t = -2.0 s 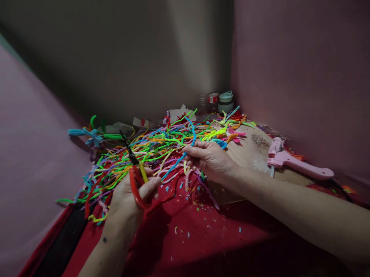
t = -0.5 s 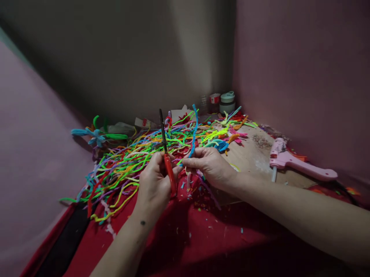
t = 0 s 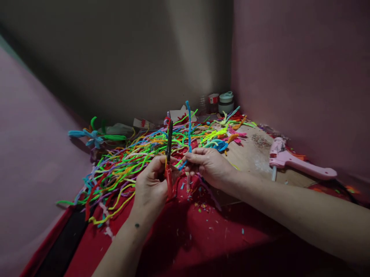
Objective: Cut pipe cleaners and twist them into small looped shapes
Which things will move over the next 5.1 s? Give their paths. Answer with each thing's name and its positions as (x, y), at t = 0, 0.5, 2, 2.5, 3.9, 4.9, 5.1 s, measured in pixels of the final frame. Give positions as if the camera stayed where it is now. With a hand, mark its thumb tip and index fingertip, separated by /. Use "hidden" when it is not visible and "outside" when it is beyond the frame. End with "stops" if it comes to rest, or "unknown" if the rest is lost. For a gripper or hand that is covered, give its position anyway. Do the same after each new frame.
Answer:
scissors with red and yellow handles: (168, 164) (161, 162) (169, 168) (171, 171) (174, 172) (161, 162) (157, 160)
blue pipe cleaner: (190, 148) (193, 147) (196, 142) (196, 142) (194, 145) (192, 153) (191, 151)
left hand: (183, 171)/(175, 164) (178, 171)/(169, 164) (165, 179)/(164, 178) (167, 178)/(164, 180) (169, 179)/(169, 184) (179, 170)/(172, 163) (176, 169)/(169, 163)
right hand: (183, 155)/(189, 160) (183, 156)/(190, 156) (192, 140)/(197, 145) (192, 137)/(199, 145) (193, 140)/(196, 145) (187, 153)/(190, 153) (190, 148)/(190, 154)

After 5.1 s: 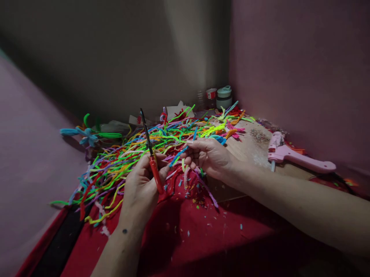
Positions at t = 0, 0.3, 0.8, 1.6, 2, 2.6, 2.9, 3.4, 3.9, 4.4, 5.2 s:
scissors with red and yellow handles: (152, 157) (153, 158) (157, 163) (165, 165) (166, 165) (168, 165) (168, 165) (169, 167) (172, 167) (172, 169) (170, 170)
blue pipe cleaner: (188, 147) (186, 150) (188, 141) (192, 138) (192, 138) stops
left hand: (173, 166)/(165, 160) (168, 166)/(163, 158) (153, 171)/(148, 170) (157, 173)/(155, 175) (158, 172)/(156, 175) (161, 174)/(158, 175) (159, 173)/(158, 175) (161, 174)/(159, 178) (162, 178)/(163, 181) (163, 177)/(164, 181) (158, 178)/(159, 182)
right hand: (187, 144)/(187, 150) (183, 148)/(183, 154) (188, 136)/(189, 143) (192, 133)/(195, 142) (192, 134)/(193, 143) (192, 137)/(192, 142) (191, 138)/(192, 144) stops

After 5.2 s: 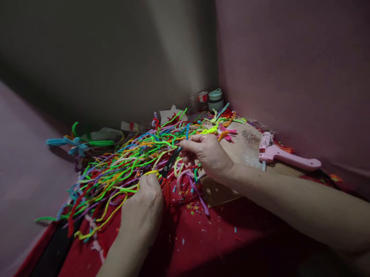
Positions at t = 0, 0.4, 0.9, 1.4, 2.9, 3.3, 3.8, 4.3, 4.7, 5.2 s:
scissors with red and yellow handles: (162, 176) (161, 177) (161, 178) (174, 193) (170, 197) stops
blue pipe cleaner: (182, 147) (181, 148) (183, 145) (176, 152) (159, 178) (169, 191) (171, 154) (162, 174) (156, 173) (149, 179)
left hand: (150, 186)/(152, 190) (150, 186)/(151, 189) (151, 193)/(154, 194) (170, 194)/(169, 190) (117, 165)/(124, 161) (157, 154)/(163, 150) (147, 140)/(150, 140) (136, 147)/(139, 154) (130, 148)/(135, 154) (122, 145)/(135, 152)
right hand: (180, 143)/(184, 152) (181, 146)/(185, 153) (183, 141)/(187, 147) (175, 146)/(179, 150) (181, 142)/(180, 143) (179, 144)/(177, 145) (167, 162)/(168, 164) (166, 182)/(170, 186) (167, 179)/(170, 179) (160, 192)/(169, 188)

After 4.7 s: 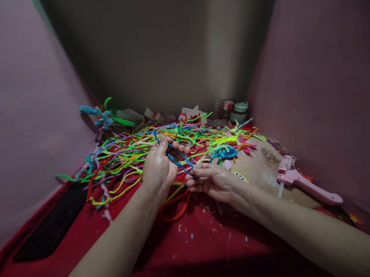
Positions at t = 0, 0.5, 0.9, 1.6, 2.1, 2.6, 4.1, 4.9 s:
blue pipe cleaner: (183, 163) (179, 167) (192, 148) (192, 150) (186, 150) (187, 150) (193, 154) (194, 165)
left hand: (165, 134)/(170, 141) (168, 129)/(175, 139) (201, 160)/(203, 157) (201, 157)/(198, 161) (197, 152)/(190, 163) (198, 154)/(190, 161) (199, 154)/(193, 161) (199, 168)/(189, 176)
right hand: (192, 172)/(194, 172) (185, 181)/(191, 180) (195, 165)/(197, 166) (194, 166)/(194, 169) (194, 167)/(201, 177) (194, 168)/(194, 170) (197, 163)/(197, 167) (200, 171)/(200, 177)

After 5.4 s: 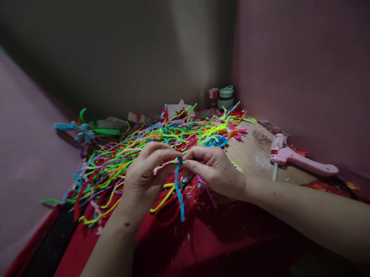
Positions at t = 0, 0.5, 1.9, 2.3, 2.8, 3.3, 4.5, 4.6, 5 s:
blue pipe cleaner: (179, 163) (177, 157) (173, 162) (182, 171) (181, 168) (183, 170) (190, 156) (190, 157) (187, 155)
left hand: (179, 164)/(182, 157) (180, 162)/(174, 173) (173, 159)/(168, 169) (182, 166)/(176, 176) (179, 162)/(176, 171) (181, 162)/(180, 168) (194, 176)/(189, 180) (192, 173)/(187, 177) (184, 160)/(182, 163)
right hand: (183, 162)/(183, 169) (181, 167)/(181, 174) (179, 168)/(185, 174) (184, 162)/(181, 166) (182, 171)/(181, 175) (184, 179)/(180, 176) (187, 156)/(194, 155) (187, 156)/(192, 154) (187, 159)/(191, 157)

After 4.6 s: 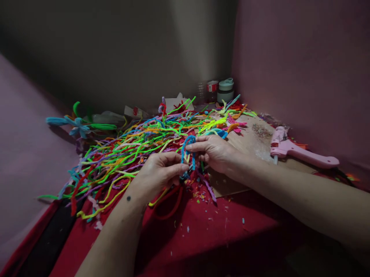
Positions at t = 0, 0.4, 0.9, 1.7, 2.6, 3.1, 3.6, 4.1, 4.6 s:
left hand: (190, 166)/(186, 170) (182, 153)/(179, 157) (185, 159)/(183, 159) (185, 158)/(183, 162) (191, 162)/(189, 164) (193, 166)/(194, 167) (186, 155)/(184, 164) (187, 156)/(180, 162) (188, 157)/(185, 153)
right hand: (185, 150)/(190, 148) (185, 153)/(189, 151) (186, 155)/(186, 154) (187, 156)/(186, 153) (186, 157)/(187, 155) (187, 158)/(189, 155) (182, 153)/(186, 154) (184, 157)/(187, 156) (185, 148)/(189, 149)

